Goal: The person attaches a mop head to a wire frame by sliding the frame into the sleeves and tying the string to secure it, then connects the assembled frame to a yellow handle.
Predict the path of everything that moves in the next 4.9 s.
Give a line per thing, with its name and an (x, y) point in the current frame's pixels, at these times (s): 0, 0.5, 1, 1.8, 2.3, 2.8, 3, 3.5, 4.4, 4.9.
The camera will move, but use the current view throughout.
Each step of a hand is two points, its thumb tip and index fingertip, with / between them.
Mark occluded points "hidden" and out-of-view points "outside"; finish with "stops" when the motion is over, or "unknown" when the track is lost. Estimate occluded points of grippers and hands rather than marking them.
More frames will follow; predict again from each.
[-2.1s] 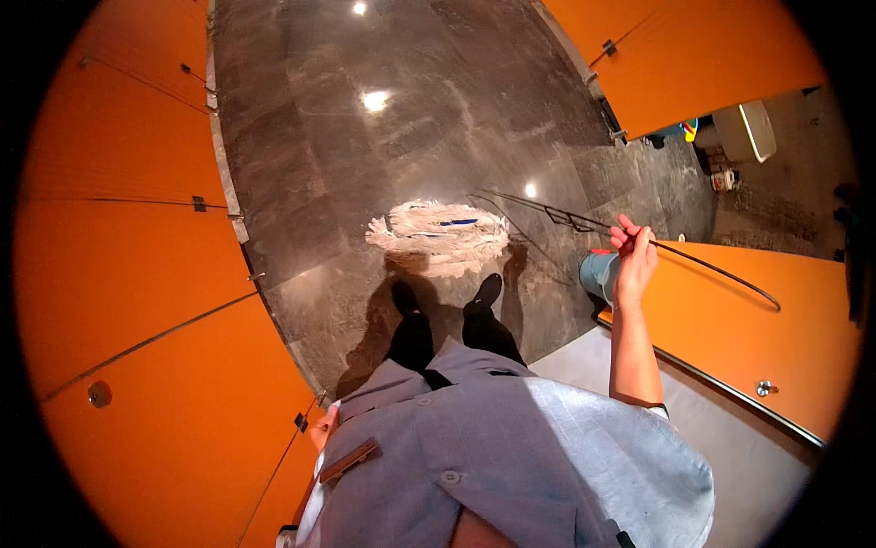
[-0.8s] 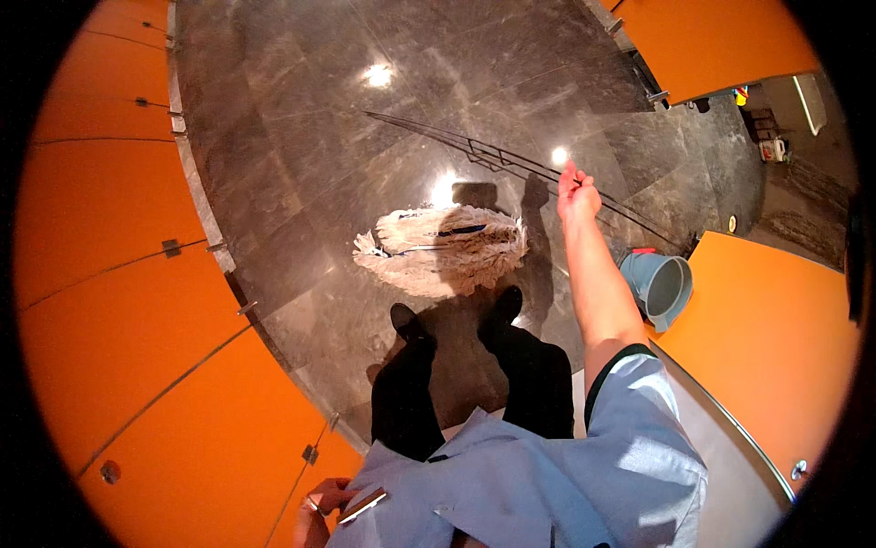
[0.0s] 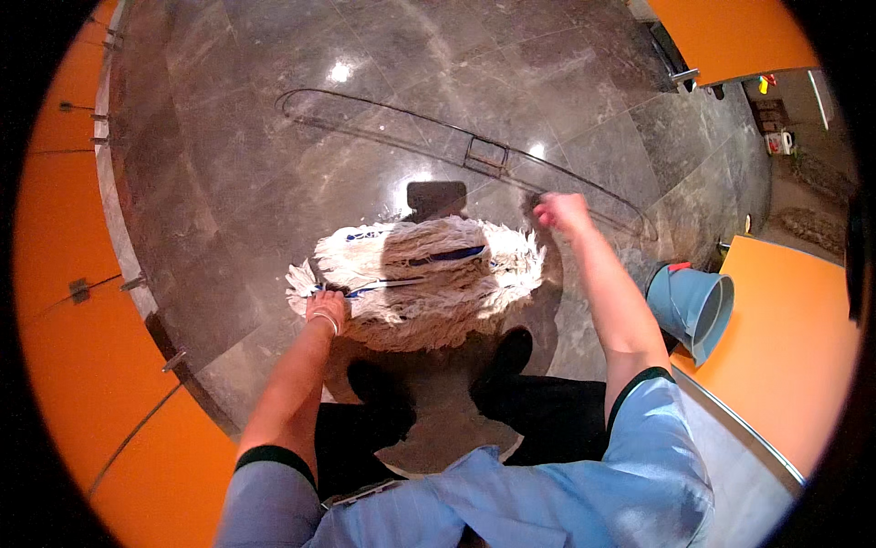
blue dust mop head with white fringe: (422, 279) (410, 274) (415, 232) (363, 251) (399, 256) (370, 225) (351, 242) (167, 377) (345, 265) (373, 267)
left hand: (347, 319)/(340, 298) (320, 308)/(321, 295) (264, 337)/(258, 328) (224, 341)/(224, 334) (251, 318)/(247, 307) (372, 211)/(366, 178) (363, 213)/(362, 186) unknown
right hand: (546, 198)/(545, 198) (464, 236)/(462, 211) (532, 226)/(543, 225) (567, 218)/(568, 202) (549, 196)/(557, 201) (434, 192)/(406, 148) (394, 172)/(375, 113) (360, 333)/(335, 268) (493, 220)/(492, 207) (529, 258)/(522, 247)

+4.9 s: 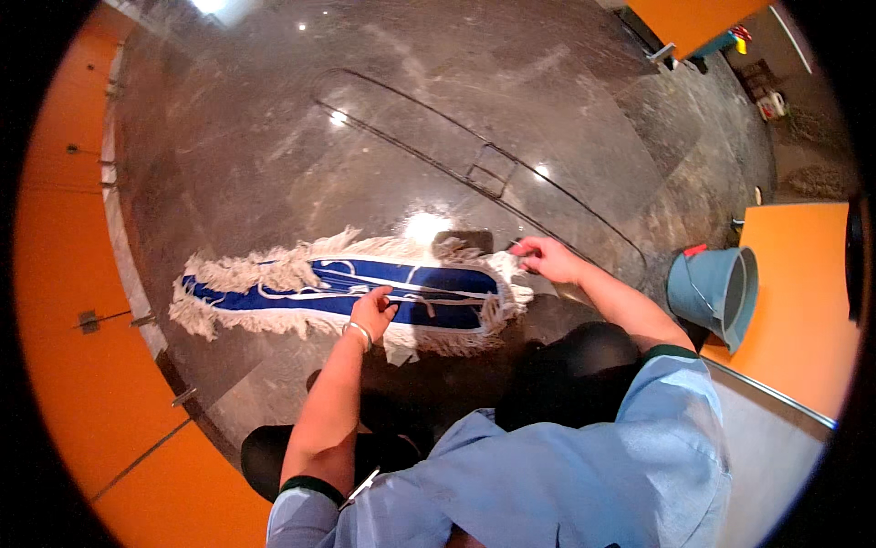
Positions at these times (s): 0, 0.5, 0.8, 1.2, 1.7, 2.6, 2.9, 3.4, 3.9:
blue dust mop head with white fringe: (363, 292) (362, 290) (362, 290) (362, 290) (374, 290) (354, 292) (344, 295) (337, 309) (366, 312)
black wire mop frame: (490, 169) (490, 169) (490, 169) (490, 169) (490, 169) (490, 169) (491, 173) (434, 226) (474, 219)
left hand: (391, 306)/(387, 291) (463, 286)/(467, 249) (461, 291)/(463, 285) (412, 331)/(411, 322) (367, 320)/(364, 294) (382, 323)/(374, 305) (384, 338)/(380, 331) (443, 346)/(442, 340) (325, 298)/(326, 303)
right hand: (525, 263)/(516, 253) (488, 287)/(469, 281) (483, 277)/(480, 279) (599, 344)/(611, 329) (622, 294)/(622, 295) (599, 264)/(603, 254) (532, 232)/(537, 221) (549, 249)/(546, 249) (533, 248)/(530, 238)

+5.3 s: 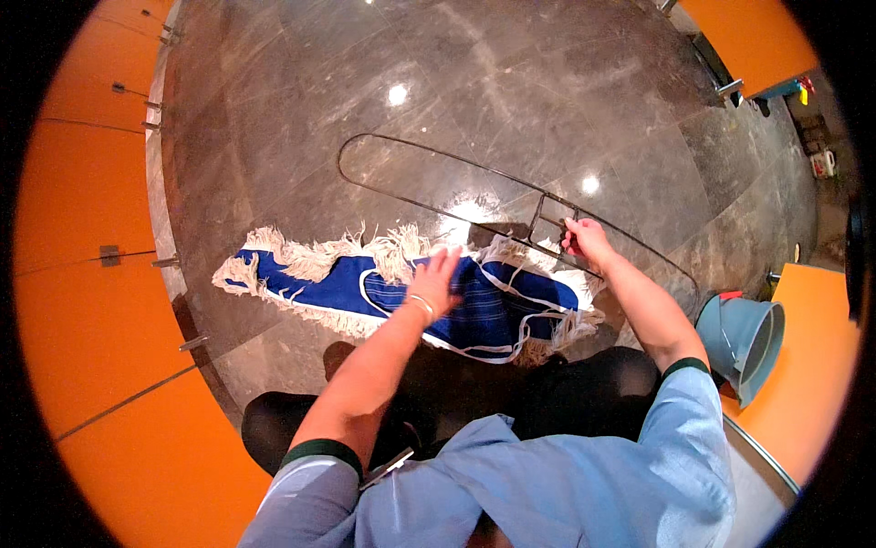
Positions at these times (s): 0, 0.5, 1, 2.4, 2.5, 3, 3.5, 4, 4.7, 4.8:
blue dust mop head with white fringe: (408, 290) (399, 258) (390, 253) (406, 284) (405, 284) (402, 282) (398, 281) (388, 281) (398, 289) (405, 287)
black wire mop frame: (552, 225) (656, 182) (665, 218) (646, 269) (642, 271) (624, 283) (522, 285) (435, 286) (393, 289) (393, 289)
left hand: (450, 294)/(450, 249) (388, 192)/(373, 180) (450, 312)/(451, 268) (367, 288)/(361, 290) (366, 288)/(360, 291) (364, 288)/(357, 292) (367, 288)/(362, 290) (365, 294)/(363, 298) (365, 301)/(360, 309) (365, 294)/(356, 302)
right hand: (566, 216)/(567, 226) (682, 156)/(675, 159) (684, 199)/(682, 208) (661, 250)/(662, 257) (660, 253)/(662, 260) (637, 263)/(636, 269) (540, 277)/(542, 287) (457, 287)/(457, 295) (479, 258)/(473, 245) (557, 238)/(560, 228)

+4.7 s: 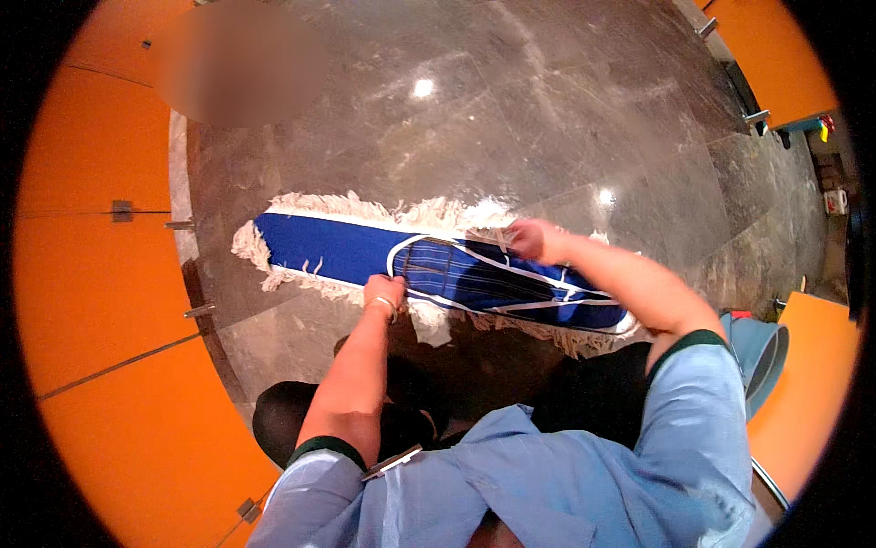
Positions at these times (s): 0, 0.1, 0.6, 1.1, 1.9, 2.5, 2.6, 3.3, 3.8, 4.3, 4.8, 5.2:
blue dust mop head with white fringe: (435, 270) (443, 268) (456, 269) (442, 265) (452, 278) (448, 269) stops
black wire mop frame: (430, 271) (430, 271) (430, 266) (413, 251) (379, 267) (379, 257) (380, 257) (374, 253) (369, 263) (367, 267) (370, 256) (371, 256)
left hand: (401, 278)/(394, 285) (403, 271)/(390, 278) (397, 267)/(388, 270) (392, 259)/(384, 261) (422, 247)/(428, 233) (497, 314)/(494, 301) (497, 321)/(497, 307) (482, 317)/(488, 312) (494, 332)/(480, 329) (490, 340)/(477, 336) (496, 315)/(483, 310) (474, 330)/(480, 319)
right hand: (522, 249)/(517, 235) (598, 240)/(601, 231) (642, 306)/(640, 315) (646, 277)/(649, 283) (592, 319)/(589, 330) (598, 292)/(596, 306) (598, 292)/(595, 304) (612, 293)/(597, 280) (596, 289)/(607, 282) (606, 260)/(608, 255) (603, 303)/(606, 299) (603, 288)/(610, 283)

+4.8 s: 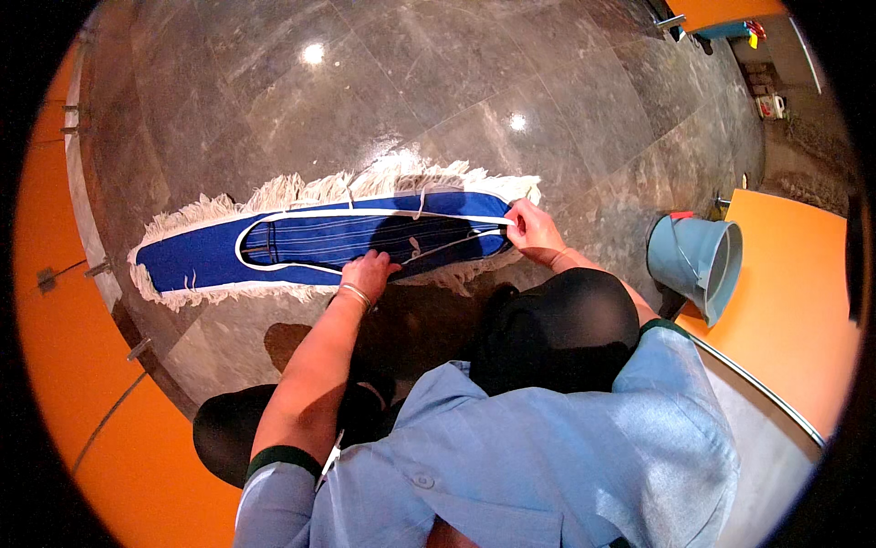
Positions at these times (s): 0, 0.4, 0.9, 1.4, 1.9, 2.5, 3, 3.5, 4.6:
left hand: (398, 268)/(384, 266) (379, 290)/(381, 277) (411, 284)/(406, 281) (434, 298)/(443, 291) (447, 295)/(454, 285) (455, 300)/(466, 284) (455, 298)/(468, 280) (459, 294)/(466, 282) (478, 287)/(475, 282)
right hand: (512, 226)/(515, 221) (509, 209)/(515, 202) (510, 236)/(510, 218) (521, 239)/(519, 225) (519, 247)/(507, 220) (505, 228)/(506, 228) (506, 230)/(510, 237) (526, 246)/(535, 244) (493, 209)/(479, 201)

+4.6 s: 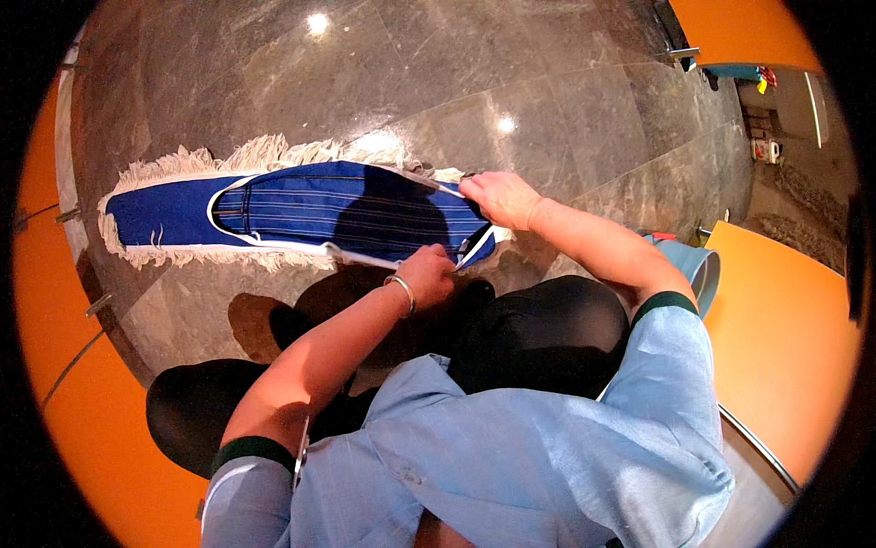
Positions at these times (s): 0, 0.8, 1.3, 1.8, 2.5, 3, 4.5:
left hand: (454, 278)/(450, 273) (466, 269)/(459, 270) (453, 216)/(454, 216) (450, 210)/(451, 212) (461, 229)/(459, 223) (457, 224)/(457, 220) (463, 219)/(460, 226)
right hand: (480, 201)/(467, 190) (471, 207)/(473, 202) (469, 228)/(468, 222) (478, 243)/(476, 236) (474, 211)/(460, 207) (462, 213)/(469, 220) (474, 212)/(468, 206)

